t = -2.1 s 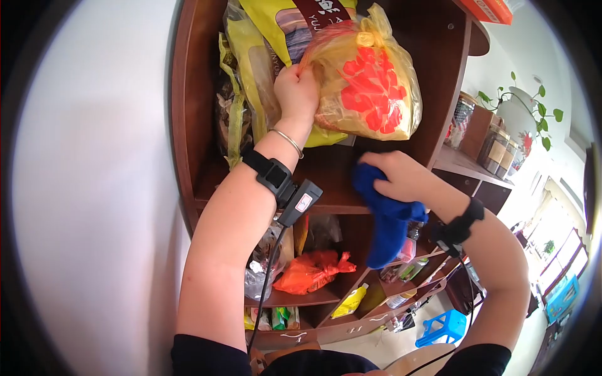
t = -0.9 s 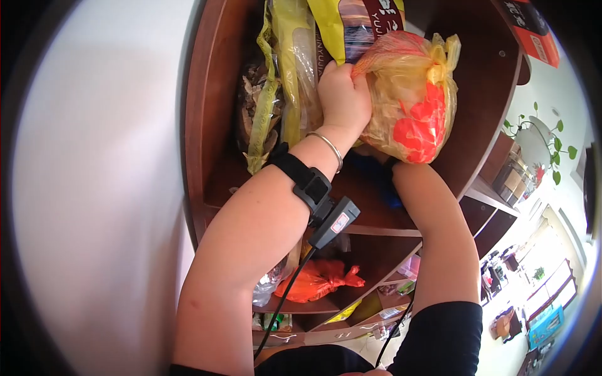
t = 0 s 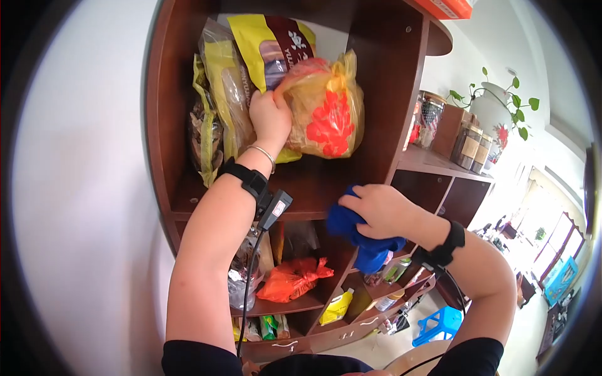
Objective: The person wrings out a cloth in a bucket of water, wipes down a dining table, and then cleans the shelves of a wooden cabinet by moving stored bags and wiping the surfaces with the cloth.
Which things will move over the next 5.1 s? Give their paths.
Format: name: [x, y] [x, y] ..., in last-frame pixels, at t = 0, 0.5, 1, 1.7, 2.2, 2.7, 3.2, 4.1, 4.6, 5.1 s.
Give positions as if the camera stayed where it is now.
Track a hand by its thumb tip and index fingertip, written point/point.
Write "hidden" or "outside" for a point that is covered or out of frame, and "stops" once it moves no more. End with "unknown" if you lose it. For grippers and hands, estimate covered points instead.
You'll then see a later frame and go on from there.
blue cloth: [359, 233] [413, 183] [390, 161] [363, 113] [350, 107] [375, 208] [386, 249] [397, 330] [380, 321] [369, 307]
yellow plastic bag with red print: [322, 109] [337, 147] [347, 152] [329, 141] [329, 143] [323, 142] [329, 140] stops
yellow and maroon pouch: [275, 64] [309, 73] [316, 73] [297, 72] [299, 73] [294, 111] [291, 84] stops
silver foil bag in clear plastic: [245, 273] [245, 273] [245, 273] [245, 273] [245, 273] [245, 273] [245, 273] [238, 257] [223, 268] [172, 251]
left hand: [280, 91]/[279, 98] [336, 147]/[312, 118] [338, 182]/[312, 121] [325, 169]/[306, 112] [317, 172]/[314, 122] [310, 165]/[303, 127] [249, 299]/[197, 292] [258, 271]/[241, 268] [243, 285]/[232, 284] [210, 305]/[189, 291]
right hand: [359, 225]/[346, 200] [426, 178]/[423, 156] [391, 119]/[380, 114] [353, 75]/[351, 73] [340, 92]/[340, 87] [353, 169]/[356, 161] [417, 233]/[412, 214] [408, 314]/[403, 313] [393, 312]/[386, 309] [370, 293]/[362, 271]

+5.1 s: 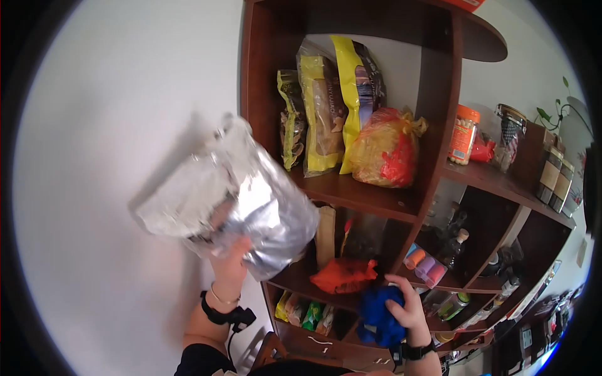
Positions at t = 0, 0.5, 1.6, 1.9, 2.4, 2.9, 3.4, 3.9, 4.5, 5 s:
blue cloth: [380, 315] [373, 250] [349, 206] [346, 207] [347, 201] [350, 201] [348, 201] [348, 201] [336, 210] [340, 198]
clear pouch with yellow and brown print: [322, 111] [322, 111] [333, 97] [334, 97] [331, 101] [335, 94] [339, 87] [334, 121] stops
yellow-edged bag of dried mushrooms: [292, 120] [292, 120] [292, 120] [292, 120] [292, 120] [292, 120] [292, 120] [292, 99] [300, 99] [297, 93]
silver foil bag in clear plastic: [240, 199] [199, 124] [283, 107] [297, 102] [281, 115] [303, 154] [318, 109] [317, 121] [318, 119] [320, 115]
left hand: [245, 239]/[235, 223] [226, 142]/[209, 130] [297, 120]/[277, 114] [308, 111]/[284, 103] [297, 129]/[285, 114] [310, 136]/[308, 133] [327, 139]/[303, 118] [292, 138]/[284, 127] [300, 123]/[296, 121] [289, 120]/[286, 113]
right hand: [388, 302]/[389, 277] [378, 215]/[362, 188] [339, 156]/[339, 145] [337, 158]/[339, 151] [340, 152]/[341, 146] [334, 158]/[335, 151] [331, 159]/[333, 149] [322, 147]/[338, 149] [314, 178]/[297, 151] [315, 163]/[302, 151]

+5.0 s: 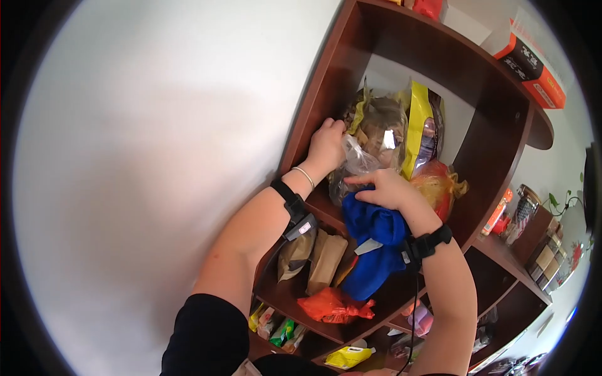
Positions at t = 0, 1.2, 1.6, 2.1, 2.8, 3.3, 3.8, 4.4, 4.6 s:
blue cloth: [374, 240] [358, 255] [346, 230] [426, 352] [396, 373] [387, 361] outside outside [349, 372]
silver foil bag in clear plastic: [374, 146] [341, 155] stops
left hand: [342, 139]/[341, 131] [366, 275]/[365, 234] [345, 224]/[348, 207] [423, 354]/[433, 343] [394, 369]/[403, 367] [394, 349]/[395, 346] outside outside [349, 366]/[359, 358]
right hand: [360, 197]/[348, 179] [378, 249]/[381, 216] [389, 315]/[393, 297] outside/[335, 363] outside/[359, 374] [337, 375]/[344, 369] outside outside outside

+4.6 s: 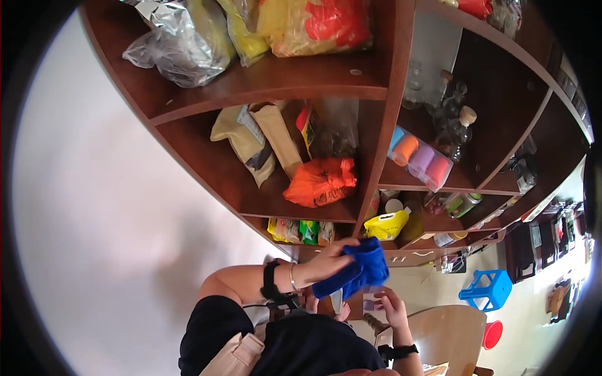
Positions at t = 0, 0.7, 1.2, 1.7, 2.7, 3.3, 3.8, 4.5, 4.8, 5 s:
blue cloth: [359, 269] [363, 285] [345, 232] [265, 203] [335, 239] [374, 287] [348, 260] [343, 208] [336, 205] [335, 194]
knotted orange plastic bag: [320, 182] [323, 180] [269, 204] [251, 260] [291, 221] [275, 182] [261, 188] stops
clear bag of dark dried goods: [334, 130] [334, 130] [334, 130] [334, 130] [334, 130] [334, 130] [334, 130] [340, 135] [343, 147] [338, 146]
left hand: [357, 261]/[367, 246] [336, 191]/[325, 156] [250, 217]/[245, 204] [231, 267]/[220, 254] [266, 231]/[267, 219] [265, 180]/[246, 158] [343, 168]/[333, 144] [348, 142]/[322, 119] [338, 135]/[330, 122] [319, 118]/[318, 112]
right hand: [380, 295]/[382, 281] [379, 272]/[370, 263] [341, 242]/[344, 229] [260, 222]/[254, 196] [345, 245]/[338, 232] [384, 288]/[389, 275] [358, 265]/[361, 248] [322, 222]/[332, 203] [325, 206]/[335, 192] [330, 192]/[337, 180]

